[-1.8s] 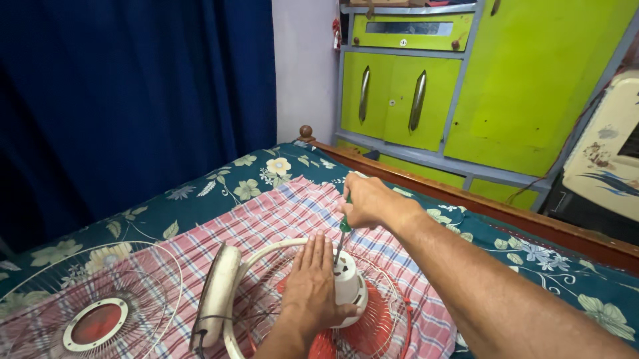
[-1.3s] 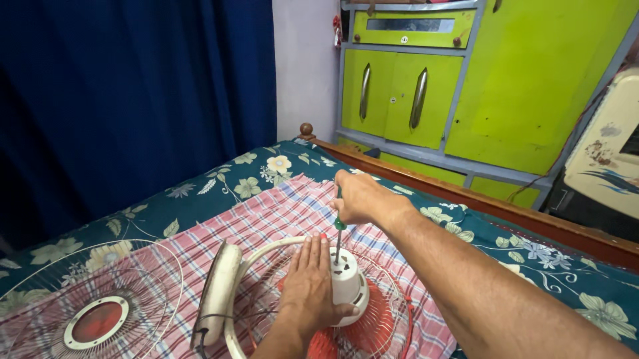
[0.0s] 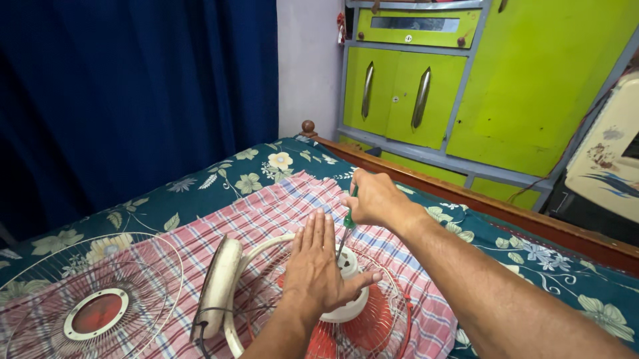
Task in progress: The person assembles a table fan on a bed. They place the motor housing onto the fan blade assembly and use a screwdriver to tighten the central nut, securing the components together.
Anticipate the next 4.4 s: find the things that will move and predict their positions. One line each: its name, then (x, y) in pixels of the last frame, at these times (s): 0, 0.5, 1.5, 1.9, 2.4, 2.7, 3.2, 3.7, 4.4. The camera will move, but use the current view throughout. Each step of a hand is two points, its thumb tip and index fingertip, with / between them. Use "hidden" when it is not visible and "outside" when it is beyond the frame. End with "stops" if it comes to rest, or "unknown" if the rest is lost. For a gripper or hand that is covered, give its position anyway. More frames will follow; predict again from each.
left hand: (381, 277)/(323, 215) (380, 277)/(322, 214) (371, 284)/(319, 216) (371, 288)/(319, 216) (366, 291)/(320, 216) (360, 292)/(319, 217) (356, 295)/(320, 221) stops
right hand: (344, 203)/(357, 192) (340, 202)/(354, 191) (336, 201)/(345, 192) (334, 203)/(344, 189) (335, 201)/(350, 195) (338, 202)/(352, 196) (338, 202)/(353, 193) (336, 205)/(347, 195) (347, 207)/(344, 204)

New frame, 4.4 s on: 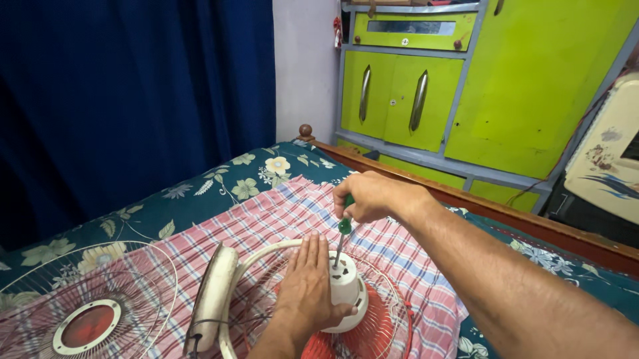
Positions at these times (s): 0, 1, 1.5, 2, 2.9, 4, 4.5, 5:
left hand: (353, 313)/(318, 237) (356, 309)/(323, 245) (355, 309)/(322, 252) (358, 330)/(320, 247) (360, 351)/(321, 258) (359, 357)/(322, 266) outside/(321, 264) outside/(321, 264)
right hand: (344, 218)/(341, 215) (350, 218)/(340, 213) (346, 218)/(337, 204) (342, 219)/(353, 208) (336, 209)/(347, 201) stops

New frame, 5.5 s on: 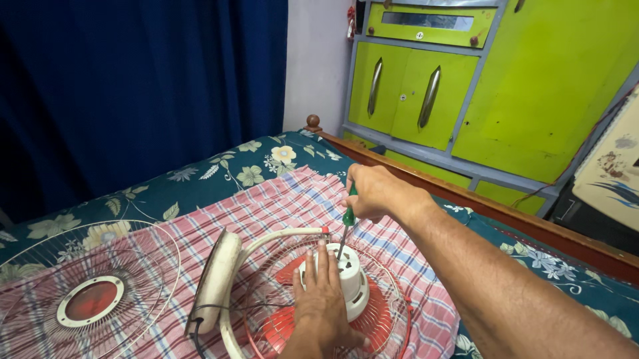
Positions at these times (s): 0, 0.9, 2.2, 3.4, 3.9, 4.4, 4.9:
left hand: (364, 351)/(326, 252) (365, 350)/(325, 251) (365, 346)/(327, 249) (365, 347)/(325, 250) (364, 345)/(331, 252) (363, 343)/(329, 252) (359, 338)/(331, 252)

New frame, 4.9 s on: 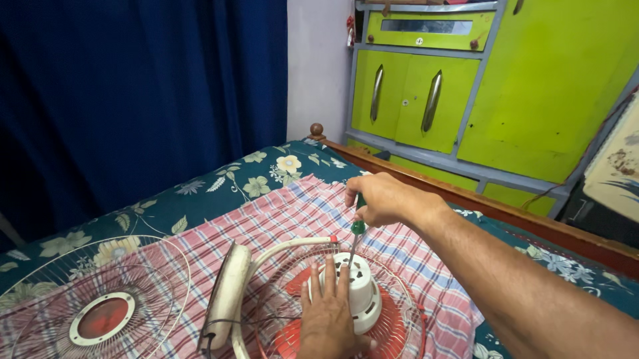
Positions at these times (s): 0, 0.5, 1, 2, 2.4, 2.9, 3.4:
left hand: (372, 351)/(339, 264) (375, 355)/(340, 264) (375, 354)/(340, 262) (374, 357)/(335, 263) (374, 331)/(335, 245) (363, 278)/(335, 219) (373, 241)/(344, 188)

